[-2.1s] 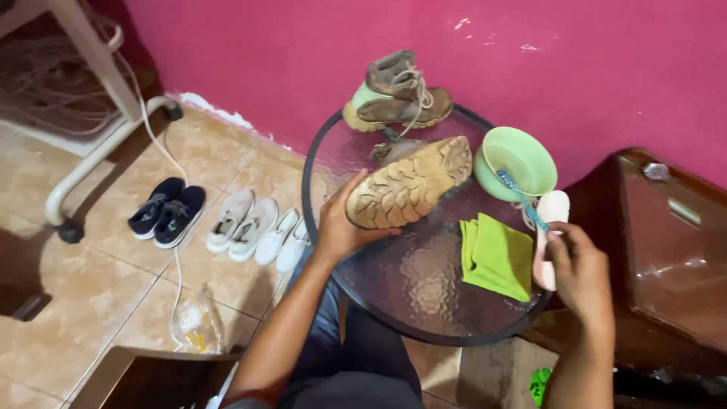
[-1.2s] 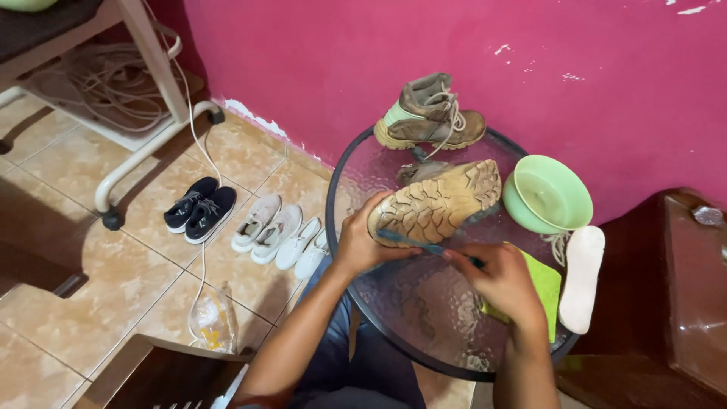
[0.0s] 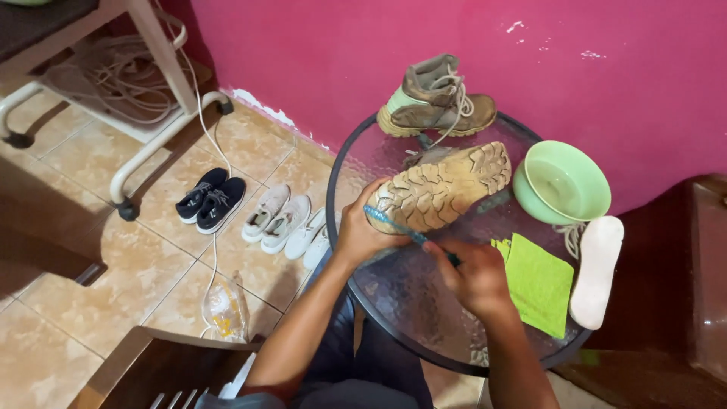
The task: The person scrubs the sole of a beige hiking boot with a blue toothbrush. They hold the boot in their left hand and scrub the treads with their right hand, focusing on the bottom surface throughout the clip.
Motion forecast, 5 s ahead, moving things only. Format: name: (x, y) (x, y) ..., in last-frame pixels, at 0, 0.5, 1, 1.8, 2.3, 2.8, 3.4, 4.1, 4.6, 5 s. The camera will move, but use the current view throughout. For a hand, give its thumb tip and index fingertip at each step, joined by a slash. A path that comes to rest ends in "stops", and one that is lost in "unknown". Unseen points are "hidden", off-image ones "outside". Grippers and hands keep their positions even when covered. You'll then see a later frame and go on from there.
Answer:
beige hiking boot with treaded sole: (438, 189) (429, 178) (433, 176) (431, 179) (437, 186) (437, 184) (436, 182) (438, 185) (430, 177) (425, 171)
blue toothbrush: (413, 235) (432, 244) (409, 229) (431, 235) (438, 227) (442, 241) (436, 239) (441, 240) (435, 248) (440, 238)
left hand: (412, 240)/(387, 180) (409, 229)/(373, 174) (411, 225)/(375, 171) (412, 231)/(376, 173) (417, 237)/(387, 178) (415, 234)/(384, 176) (416, 235)/(384, 177) (416, 236)/(386, 179) (412, 225)/(376, 173) (407, 220)/(370, 173)
right hand: (429, 248)/(432, 253) (450, 256)/(456, 263) (425, 243)/(429, 252) (446, 244)/(449, 254) (452, 241)/(456, 254) (460, 251)/(462, 263) (453, 251)/(453, 257) (455, 253)/(459, 259) (450, 257)/(452, 261) (458, 249)/(461, 258)

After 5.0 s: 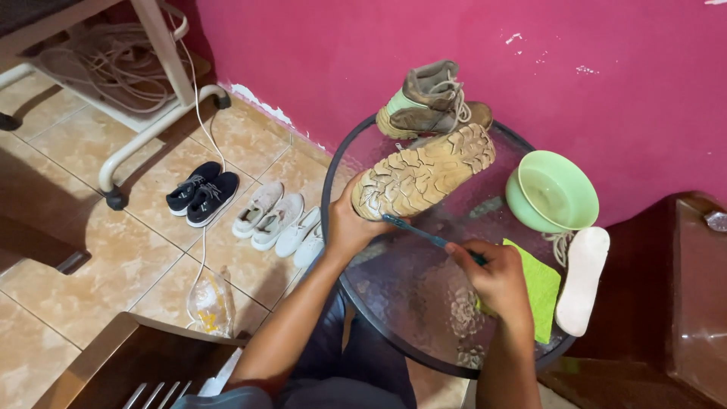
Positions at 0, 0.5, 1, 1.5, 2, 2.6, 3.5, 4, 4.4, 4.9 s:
beige hiking boot with treaded sole: (424, 173) (425, 175) (426, 175) (426, 174) (428, 174) (432, 179) (430, 180) (430, 179) (430, 182) (434, 217)
blue toothbrush: (435, 240) (420, 228) (443, 227) (441, 233) (444, 236) (429, 227) (405, 237) (397, 247) (399, 245) (416, 256)
left hand: (403, 219)/(369, 171) (406, 228)/(370, 173) (407, 226)/(371, 171) (405, 227)/(370, 172) (405, 226)/(372, 171) (406, 231)/(377, 177) (403, 235)/(376, 181) (410, 231)/(375, 182) (405, 234)/(377, 183) (387, 260)/(387, 197)
right hand: (452, 251)/(454, 261) (433, 240)/(434, 252) (457, 242)/(457, 250) (455, 247)/(453, 256) (457, 249)/(457, 262) (441, 246)/(439, 252) (405, 261)/(404, 271) (393, 271)/(392, 284) (399, 268)/(394, 277) (424, 274)/(422, 275)

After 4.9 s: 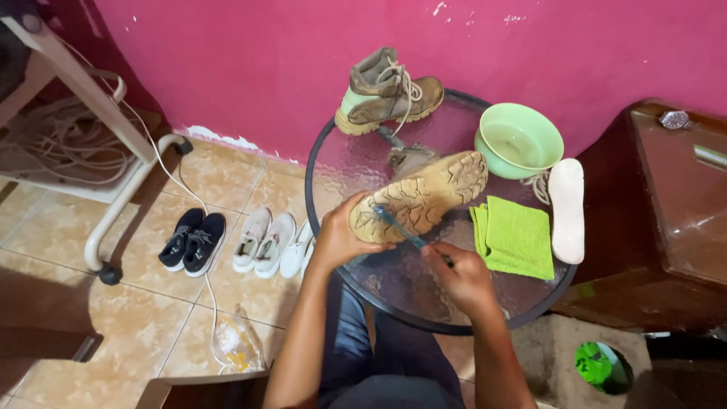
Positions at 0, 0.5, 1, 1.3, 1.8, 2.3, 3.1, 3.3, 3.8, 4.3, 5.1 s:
beige hiking boot with treaded sole: (418, 197) (413, 187) (411, 187) (411, 186) (413, 182) (417, 184) (416, 184) (416, 184) (416, 183) (414, 181) (412, 176)
blue toothbrush: (413, 237) (424, 228) (439, 183) (441, 177) (434, 188) (453, 188) (437, 204) (446, 197) (434, 214) (445, 213) (442, 205)
left hand: (388, 249)/(370, 192) (385, 245)/(360, 190) (386, 243)/(360, 187) (384, 244)/(360, 189) (388, 239)/(359, 183) (390, 242)/(363, 181) (390, 240)/(363, 183) (390, 240)/(362, 181) (391, 240)/(363, 184) (389, 239)/(359, 184) (390, 234)/(357, 180)
right hand: (425, 252)/(424, 253) (437, 235)/(438, 239) (450, 181)/(462, 185) (448, 179)/(470, 169) (441, 193)/(457, 189) (457, 191)/(476, 186) (445, 204)/(459, 197) (454, 198)/(467, 192) (441, 214)/(455, 201) (452, 213)/(466, 204) (448, 208)/(462, 202)

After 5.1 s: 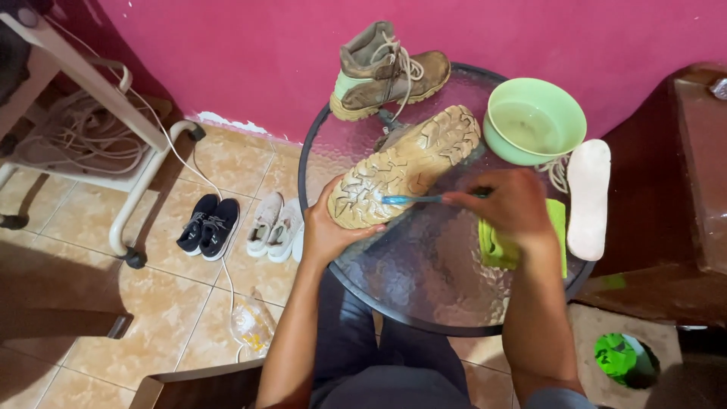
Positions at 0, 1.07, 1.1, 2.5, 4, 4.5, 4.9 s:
blue toothbrush: (436, 198) (438, 202) (447, 207) (439, 225) (471, 230) (426, 216) (438, 214)
right hand: (442, 201)/(458, 195) (452, 202)/(471, 198) (458, 207)/(477, 203) (453, 239)/(460, 254) (480, 241)/(491, 257) (438, 226)/(449, 241) (449, 219)/(463, 239)

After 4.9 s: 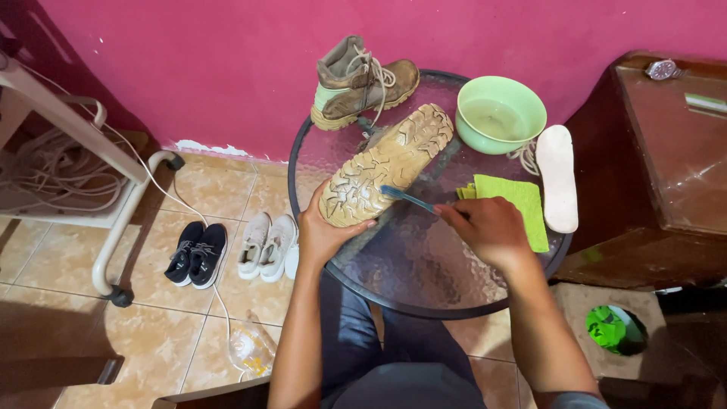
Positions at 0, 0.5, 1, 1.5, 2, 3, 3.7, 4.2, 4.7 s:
blue toothbrush: (426, 206) (421, 206) (415, 208) (415, 215) (418, 216) (410, 215) (458, 220) (458, 219) (444, 208)
right hand: (436, 209)/(451, 227) (429, 209)/(455, 231) (423, 213)/(446, 232) (426, 220)/(448, 241) (431, 221)/(451, 239) (420, 223)/(431, 234) (469, 226)/(484, 238) (468, 227)/(482, 242) (456, 219)/(458, 231)

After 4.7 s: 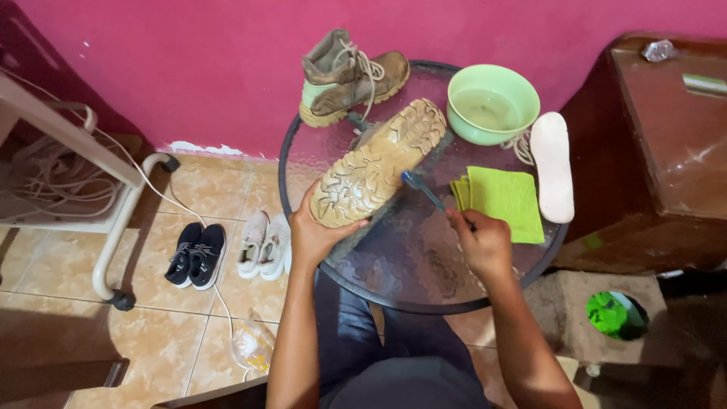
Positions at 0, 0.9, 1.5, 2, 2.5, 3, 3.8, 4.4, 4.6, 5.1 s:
blue toothbrush: (437, 202) (413, 204) (407, 200) (411, 203) (393, 205) (404, 198) (394, 218) (392, 201) (390, 220) (380, 232)
right hand: (450, 213)/(452, 225) (422, 217)/(431, 225) (416, 210)/(420, 220) (424, 214)/(424, 219) (399, 218)/(409, 233) (408, 212)/(414, 229) (395, 235)/(395, 250) (397, 211)/(388, 230) (390, 237)/(382, 254) (384, 246)/(383, 261)

